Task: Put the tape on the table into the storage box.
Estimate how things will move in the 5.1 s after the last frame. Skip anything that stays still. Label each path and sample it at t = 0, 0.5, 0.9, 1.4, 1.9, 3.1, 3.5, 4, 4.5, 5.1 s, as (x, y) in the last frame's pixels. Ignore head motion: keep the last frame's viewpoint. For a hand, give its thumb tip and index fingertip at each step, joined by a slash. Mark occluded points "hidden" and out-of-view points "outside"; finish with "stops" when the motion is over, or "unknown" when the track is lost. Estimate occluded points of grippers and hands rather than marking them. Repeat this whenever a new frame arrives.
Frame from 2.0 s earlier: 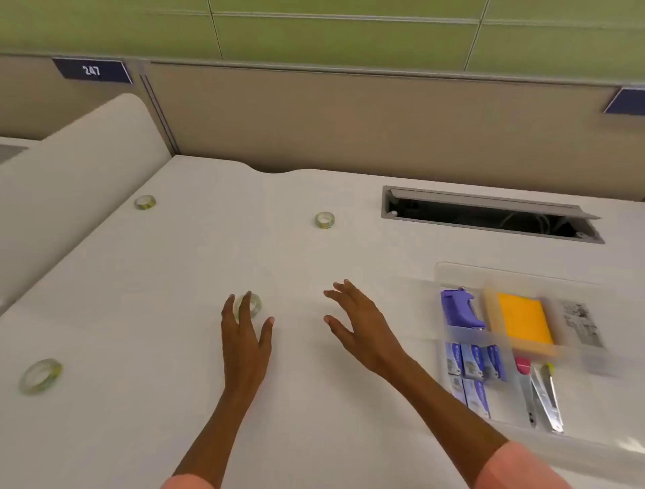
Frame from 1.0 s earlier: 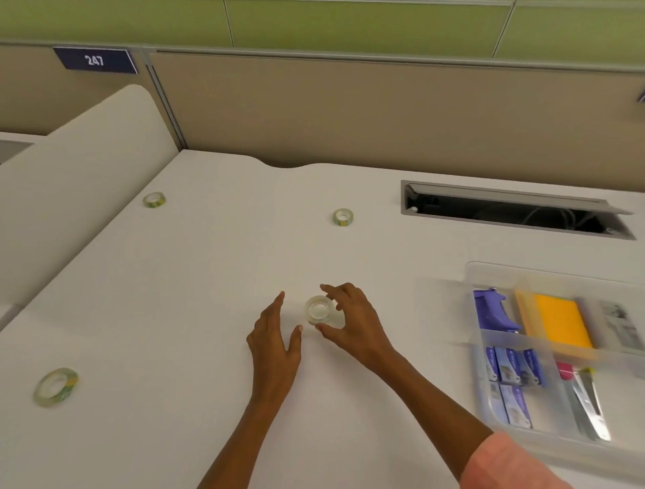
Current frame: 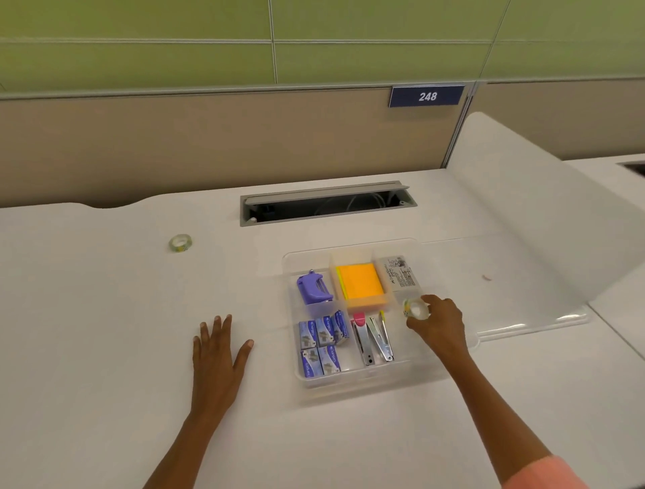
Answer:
clear tape roll: (180, 242) (180, 242) (180, 242) (180, 242) (180, 242) (372, 284) (423, 327) (419, 334) stops
left hand: (247, 342)/(227, 316) (250, 341)/(227, 317) (230, 334)/(212, 312) (157, 323)/(140, 306) (159, 322)/(138, 307) (279, 323)/(263, 299) (289, 336)/(285, 319) (285, 338)/(279, 320) (189, 390)/(171, 368) outside
right hand: (407, 322)/(421, 299) (406, 320)/(416, 308) (396, 288)/(398, 269) (220, 273)/(216, 258) (191, 258)/(181, 241) (370, 303)/(377, 274) (419, 347)/(425, 321) (420, 350)/(421, 326) (315, 306)/(310, 298) outside

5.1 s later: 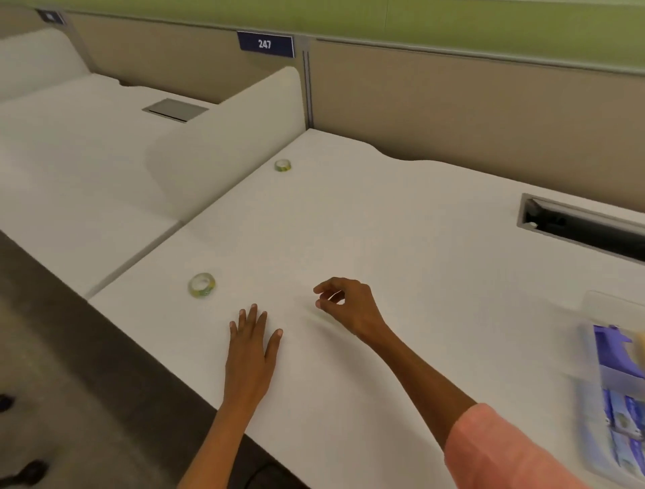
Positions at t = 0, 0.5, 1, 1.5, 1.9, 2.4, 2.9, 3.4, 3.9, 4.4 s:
clear tape roll: (202, 284) (204, 284) (264, 286) (385, 295) (641, 340) outside outside outside stops
left hand: (279, 329)/(261, 304) (275, 320)/(259, 298) (276, 323)/(262, 302) (348, 324)/(334, 306) (545, 351)/(526, 317) (626, 399)/(605, 354) (625, 401)/(605, 355) (545, 355)/(527, 322) (345, 273)/(336, 257) (282, 232)/(270, 221)
right hand: (315, 302)/(313, 293) (232, 286)/(210, 278) (264, 295)/(273, 287) (376, 304)/(389, 284) (627, 355)/outside outside outside outside (422, 270)/(416, 249) (324, 220)/(323, 199)

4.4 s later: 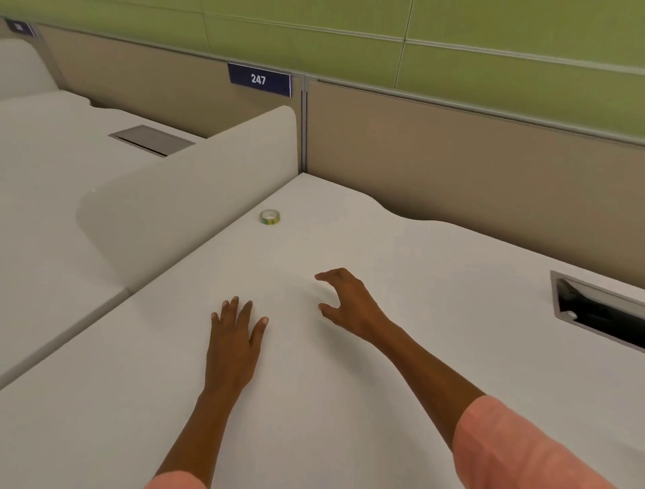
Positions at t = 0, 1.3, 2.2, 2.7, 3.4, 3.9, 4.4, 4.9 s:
clear tape roll: (270, 217) (316, 317) outside outside outside stops
left hand: (262, 318)/(247, 299) (274, 330)/(251, 298) outside outside outside outside outside outside
right hand: (319, 302)/(318, 272) (315, 327)/(319, 315) outside outside outside outside outside unknown

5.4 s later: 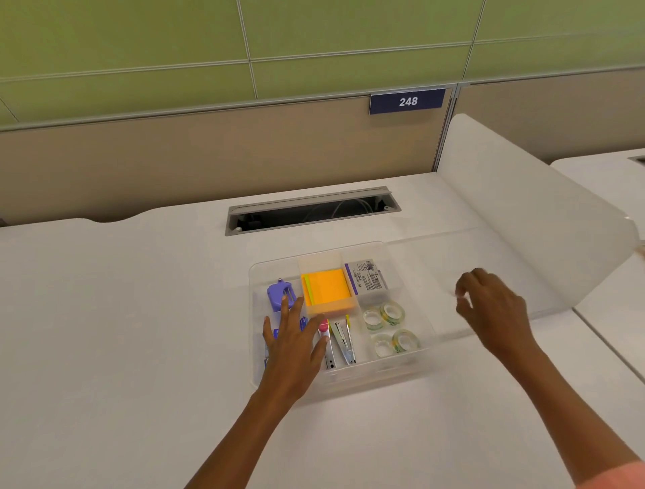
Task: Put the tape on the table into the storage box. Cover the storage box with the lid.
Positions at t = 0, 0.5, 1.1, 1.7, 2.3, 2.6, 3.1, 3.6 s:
clear plastic lid with red dot: (472, 282) (453, 181) (338, 259) (336, 295) (334, 307) (334, 308) (334, 308) (337, 315)
left hand: (326, 332)/(324, 311) (301, 309)/(289, 283) (261, 298)/(263, 298) (256, 336)/(247, 325) (251, 355)/(253, 351) (249, 355)/(240, 352) (261, 311)/(250, 293) (283, 275)/(266, 254)
right hand: (472, 298)/(470, 293) (488, 213)/(518, 216) (417, 287)/(430, 274) (432, 313)/(435, 308) (428, 345)/(426, 335) (430, 346)/(429, 337) (374, 286)/(386, 254) (353, 263)/(361, 239)

